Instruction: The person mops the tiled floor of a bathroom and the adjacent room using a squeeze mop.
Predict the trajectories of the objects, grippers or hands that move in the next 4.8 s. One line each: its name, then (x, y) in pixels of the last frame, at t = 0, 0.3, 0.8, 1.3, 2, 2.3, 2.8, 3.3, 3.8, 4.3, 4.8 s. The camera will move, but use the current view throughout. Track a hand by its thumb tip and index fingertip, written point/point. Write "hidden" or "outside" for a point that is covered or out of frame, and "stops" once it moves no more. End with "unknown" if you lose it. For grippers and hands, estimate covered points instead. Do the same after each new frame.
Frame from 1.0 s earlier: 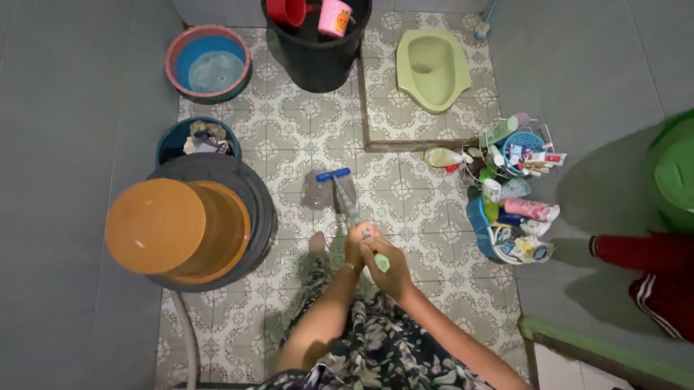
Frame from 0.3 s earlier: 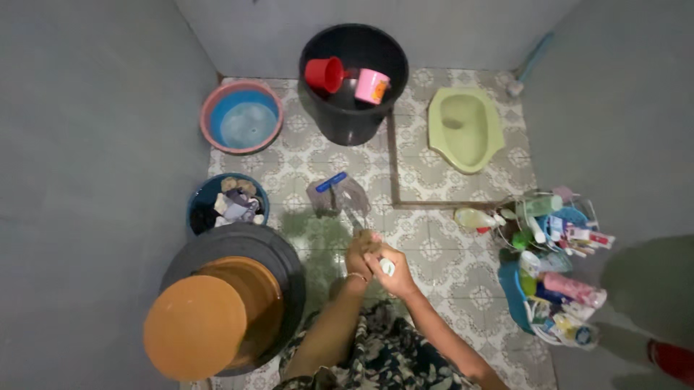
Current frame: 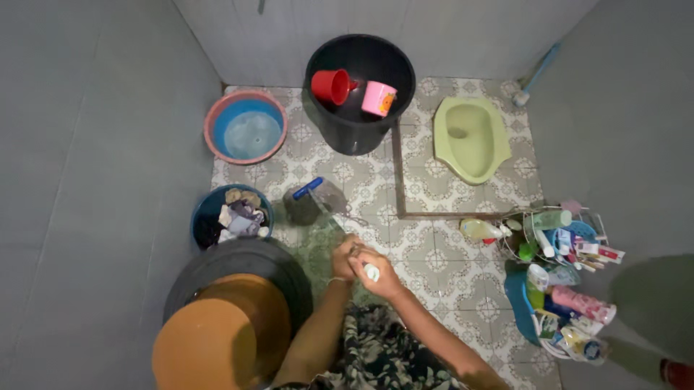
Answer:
string mop with blue head: (324, 211) (346, 191) (395, 201) (442, 301) (473, 309) (479, 303) outside outside outside outside (563, 359)
left hand: (363, 245)/(362, 245) (384, 225)/(384, 226) (419, 260)/(416, 252) (490, 358)/(477, 351) (469, 365)/(465, 367) (464, 351)/(468, 343) outside outside outside outside outside/(539, 388)
right hand: (354, 260)/(357, 264) (376, 237)/(378, 241) (416, 260)/(414, 264) (491, 377)/(491, 386) outside (473, 387)/(471, 387) outside outside outside outside outside

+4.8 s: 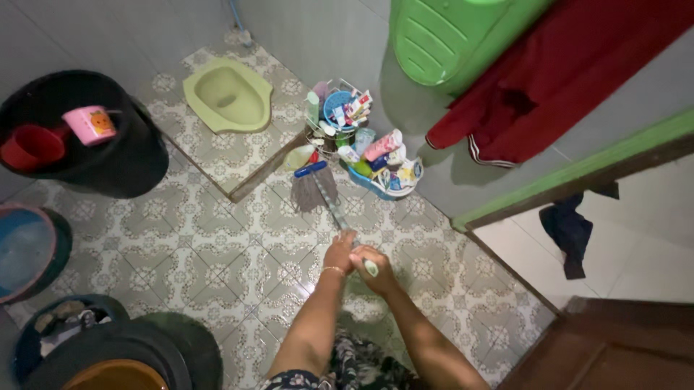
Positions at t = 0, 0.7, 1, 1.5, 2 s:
string mop with blue head: (326, 197) (421, 342) outside (448, 374) (417, 291)
left hand: (357, 252)/(355, 230) (474, 370)/(468, 359) outside outside/(488, 378) (439, 318)/(432, 318)
right hand: (352, 255)/(354, 260) outside outside outside (446, 356)/(452, 368)

